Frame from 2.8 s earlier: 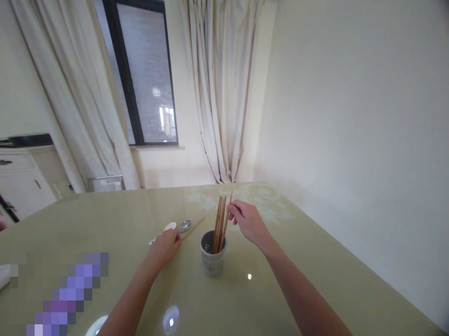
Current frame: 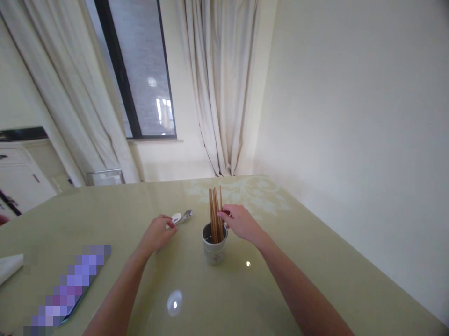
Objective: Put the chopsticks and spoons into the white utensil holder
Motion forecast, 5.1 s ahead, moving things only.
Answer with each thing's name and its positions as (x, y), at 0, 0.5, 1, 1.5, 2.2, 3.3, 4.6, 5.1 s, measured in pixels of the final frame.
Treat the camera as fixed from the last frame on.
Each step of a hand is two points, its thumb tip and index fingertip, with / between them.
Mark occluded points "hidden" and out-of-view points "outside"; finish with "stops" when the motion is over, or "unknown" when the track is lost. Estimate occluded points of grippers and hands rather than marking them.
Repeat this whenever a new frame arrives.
small metal spoon: (180, 220) (187, 202) (227, 204) (218, 224) (213, 222) (216, 217) stops
large metal spoon: (183, 220) (183, 220) (183, 220) (183, 220) (185, 223) (227, 213) (230, 221) (230, 221)
white ceramic spoon: (175, 218) (175, 218) (175, 218) (175, 218) (175, 218) (177, 218) (219, 209) (217, 228)
left hand: (175, 227)/(174, 230) (188, 210)/(184, 213) (203, 210)/(205, 211) (171, 228)/(176, 227) (175, 228)/(176, 231) (172, 225)/(176, 221) (214, 237)/(209, 210) (217, 249)/(214, 225)
right hand: (219, 214)/(222, 222) (220, 212)/(221, 218) (237, 188)/(234, 190) (218, 210)/(215, 213) (217, 208)/(215, 206) (233, 197)/(232, 200) (227, 198)/(226, 199) (217, 217)/(219, 220)

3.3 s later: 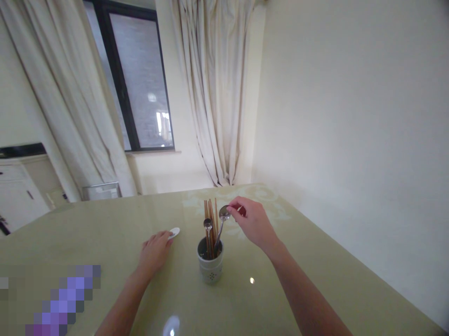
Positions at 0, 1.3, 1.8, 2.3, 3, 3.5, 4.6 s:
white utensil holder: (210, 263) (210, 263) (210, 265) (210, 264) (214, 255) (227, 254) (278, 225)
large metal spoon: (222, 227) (289, 213) stops
white ceramic spoon: (173, 233) (215, 222) (213, 243) (213, 250) (280, 216) stops
left hand: (168, 241)/(172, 236) (210, 253)/(206, 224) (213, 267)/(210, 239) (214, 268)/(210, 242) (222, 254)/(216, 233) (229, 271)/(227, 240) (224, 272)/(228, 254)
right hand: (229, 210)/(228, 213) (223, 211)/(221, 212) (213, 231)/(216, 234) (214, 236)/(218, 241) (230, 234)/(233, 227) (223, 261)/(226, 240) (273, 222)/(286, 216)

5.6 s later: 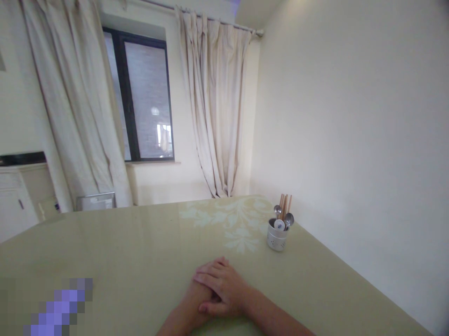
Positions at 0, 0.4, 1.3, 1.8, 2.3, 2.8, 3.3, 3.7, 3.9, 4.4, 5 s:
white utensil holder: (276, 237) (276, 237) (272, 236) (227, 261) (201, 299) (203, 293) stops
bundle of wooden chopsticks: (284, 209) (284, 209) (284, 209) (284, 209) (199, 253) (199, 256) (203, 260) (202, 259) (201, 257) (205, 239) (230, 216)
right hand: (199, 316)/(192, 280) (239, 248)/(243, 231) (266, 230)/(283, 224) (227, 262)/(235, 236) (204, 318)/(209, 259) (198, 219)/(196, 217) (187, 235)/(186, 237) (187, 234)/(189, 241) (190, 233)/(192, 242) (199, 216)/(197, 225) (249, 184)/(242, 190)

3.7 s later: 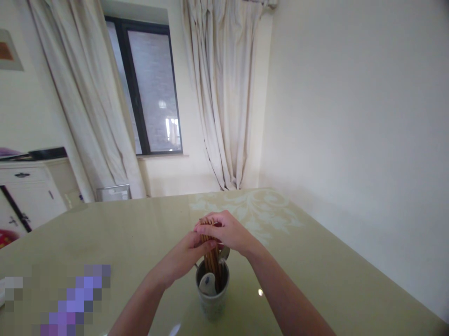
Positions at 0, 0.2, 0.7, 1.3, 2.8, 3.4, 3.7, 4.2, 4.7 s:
small metal spoon: (197, 263) (197, 263) (197, 263) (197, 263) (197, 263) (197, 263) (197, 263) (203, 257) (215, 253)
bundle of wooden chopsticks: (212, 253) (211, 250) (215, 233) (240, 210) (199, 221) (165, 255) (171, 254) (172, 255) (179, 250)
left hand: (221, 240)/(222, 247) (221, 241)/(221, 251) (221, 250)/(225, 250) (219, 257)/(216, 227) (205, 225)/(198, 243) (186, 236)/(181, 243) (186, 247)/(182, 253) (183, 247)/(181, 243) (182, 251)/(185, 244)
right hand: (196, 228)/(198, 235) (198, 227)/(201, 236) (208, 210)/(205, 219) (261, 176)/(254, 183) (217, 203)/(215, 203) (200, 242)/(195, 227) (200, 258)/(192, 242) (207, 256)/(204, 244) (218, 238)/(218, 241)

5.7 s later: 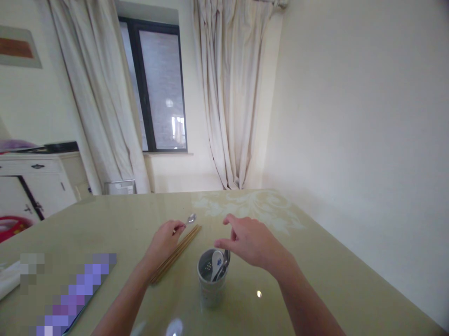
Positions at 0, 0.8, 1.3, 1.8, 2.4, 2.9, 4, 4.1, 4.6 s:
small metal spoon: (183, 227) (181, 237) (179, 239) (174, 242) stops
large metal spoon: (224, 263) (215, 228) (206, 220) (168, 237) (172, 237) (181, 233) stops
white ceramic spoon: (217, 262) (217, 262) (217, 262) (217, 263) (217, 262) (220, 224) (159, 238) (159, 239) (166, 239)
left hand: (183, 227)/(186, 230) (176, 240)/(179, 242) (206, 220)/(207, 227) (166, 238)/(169, 238) (170, 237)/(171, 237) (218, 224)/(223, 221) (155, 238)/(155, 242) (156, 239)/(156, 243) (162, 239)/(162, 241)
right hand: (216, 241)/(224, 227) (229, 210)/(228, 214) (215, 218)/(212, 215) (217, 255)/(218, 247) (223, 247)/(219, 251) (229, 218)/(223, 220) (224, 250)/(222, 254) stops

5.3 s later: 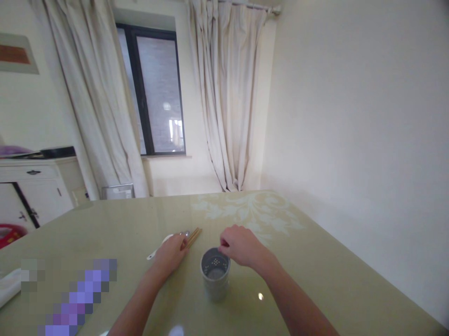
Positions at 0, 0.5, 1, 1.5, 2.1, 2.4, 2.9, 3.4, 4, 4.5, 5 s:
wooden chopstick: hidden hidden (190, 247) (211, 217) (240, 211) (222, 225) (214, 239) (214, 245) stops
wooden chopstick: hidden hidden hidden hidden hidden hidden hidden hidden hidden (189, 247) (189, 222)
left hand: (183, 249)/(185, 247) (184, 251)/(184, 248) (187, 249)/(187, 250) (211, 224)/(211, 225) (190, 245)/(190, 250) (184, 255)/(186, 255) (185, 259)/(188, 258) (185, 259)/(187, 258) (185, 259)/(186, 259) (186, 258)/(187, 260) (191, 226)/(189, 233)
right hand: (223, 248)/(223, 251) (218, 253)/(216, 252) (224, 226)/(224, 235) (218, 208)/(212, 210) (248, 189)/(245, 189) (225, 201)/(222, 203) (212, 216)/(211, 222) (213, 223)/(212, 232) (211, 229)/(213, 237) (209, 231)/(215, 240) (218, 203)/(217, 214)

